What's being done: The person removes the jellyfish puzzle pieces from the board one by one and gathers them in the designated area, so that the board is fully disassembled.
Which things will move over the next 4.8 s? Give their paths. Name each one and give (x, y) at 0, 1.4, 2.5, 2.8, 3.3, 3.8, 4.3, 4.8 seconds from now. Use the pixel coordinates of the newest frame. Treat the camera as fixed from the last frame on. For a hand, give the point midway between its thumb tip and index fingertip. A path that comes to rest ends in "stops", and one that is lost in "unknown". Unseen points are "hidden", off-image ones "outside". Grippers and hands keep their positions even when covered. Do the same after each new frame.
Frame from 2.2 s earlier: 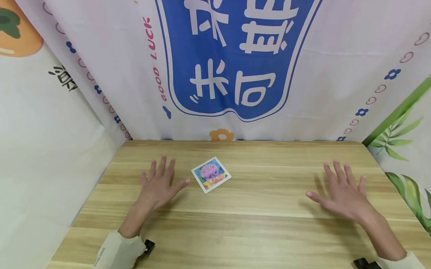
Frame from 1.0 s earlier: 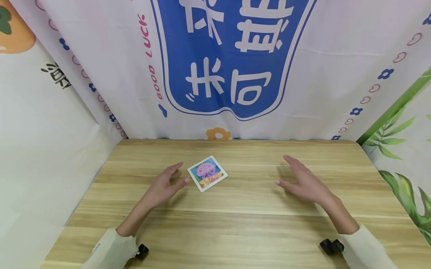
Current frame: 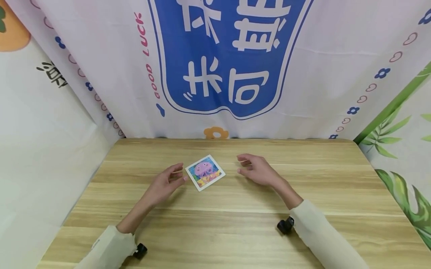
white-framed jellyfish puzzle board: (205, 173) (219, 175) (233, 184) stops
left hand: (179, 170) (200, 170) (217, 177) (217, 178) (214, 181) (214, 184) (216, 185) (217, 186)
right hand: (231, 163) (227, 176) (242, 189) (242, 187) (236, 180) (227, 176) (224, 173) (220, 174)

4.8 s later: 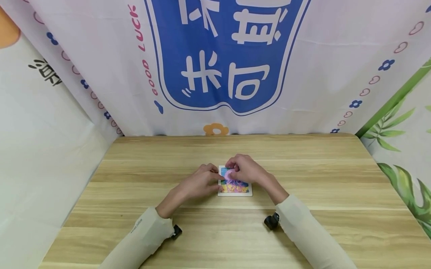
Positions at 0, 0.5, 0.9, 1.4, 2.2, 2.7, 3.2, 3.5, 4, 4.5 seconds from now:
light blue corner puzzle piece: (226, 173) (226, 173) (226, 173) (226, 173) (226, 172) (226, 172) (229, 172) (235, 172) (247, 171) (255, 172)
right hand: (221, 171) (221, 173) (219, 173) (218, 173) (218, 172) (220, 169) (225, 167) (231, 167) (242, 166) (249, 167)

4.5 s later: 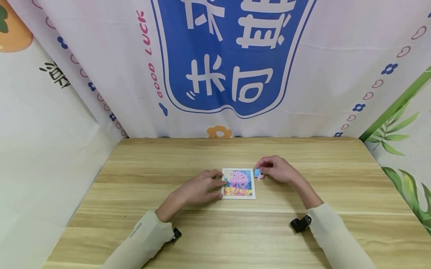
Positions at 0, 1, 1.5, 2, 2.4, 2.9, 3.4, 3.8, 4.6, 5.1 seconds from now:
light blue corner puzzle piece: (259, 174) (269, 171) stops
left hand: (219, 189) (219, 190) (219, 190) (220, 190) (220, 190) (220, 189) (222, 188) (228, 189) stops
right hand: (252, 169) (261, 167) (261, 165) (261, 165) (255, 162) (244, 167) (236, 171) (233, 173) stops

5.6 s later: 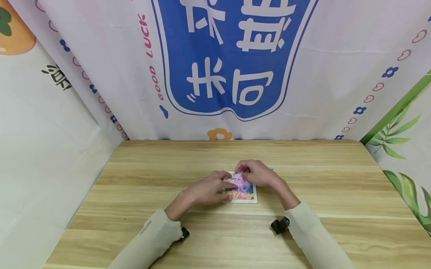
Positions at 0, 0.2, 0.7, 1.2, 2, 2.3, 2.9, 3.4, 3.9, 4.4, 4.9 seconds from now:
pink jellyfish face puzzle piece: (238, 178) (238, 177) (239, 177) (248, 175) (268, 172) (274, 174) (282, 174) stops
right hand: (234, 175) (234, 174) (234, 172) (242, 170) (261, 168) (267, 169) (276, 170) stops

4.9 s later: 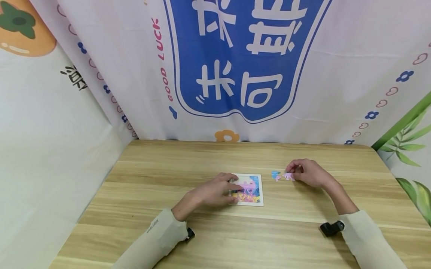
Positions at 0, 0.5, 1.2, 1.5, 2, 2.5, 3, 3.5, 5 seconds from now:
blue and pink corner puzzle piece: (255, 180) (255, 180) (255, 180) (255, 180) (255, 180) (255, 180) (255, 180) (255, 179) (263, 178)
left hand: (234, 194) (235, 194) (240, 194) stops
right hand: (283, 174) (279, 173) (260, 177) (254, 178) (250, 179) (248, 180) (248, 181) (248, 180) (257, 172)

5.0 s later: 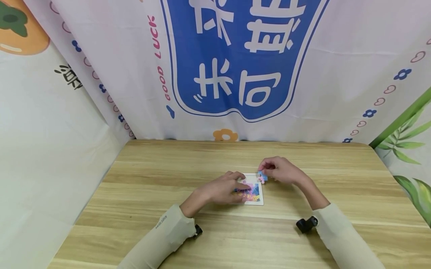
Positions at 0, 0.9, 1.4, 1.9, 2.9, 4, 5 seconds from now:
blue and pink corner puzzle piece: (262, 177) (287, 174) (301, 176) (302, 176) (301, 178) (302, 177) hidden
left hand: (241, 193) (241, 193) (241, 193) (241, 193) (241, 193) (242, 193) (229, 199)
right hand: (255, 172) (279, 169) (292, 170) (293, 171) (293, 175) (291, 172) (259, 175)

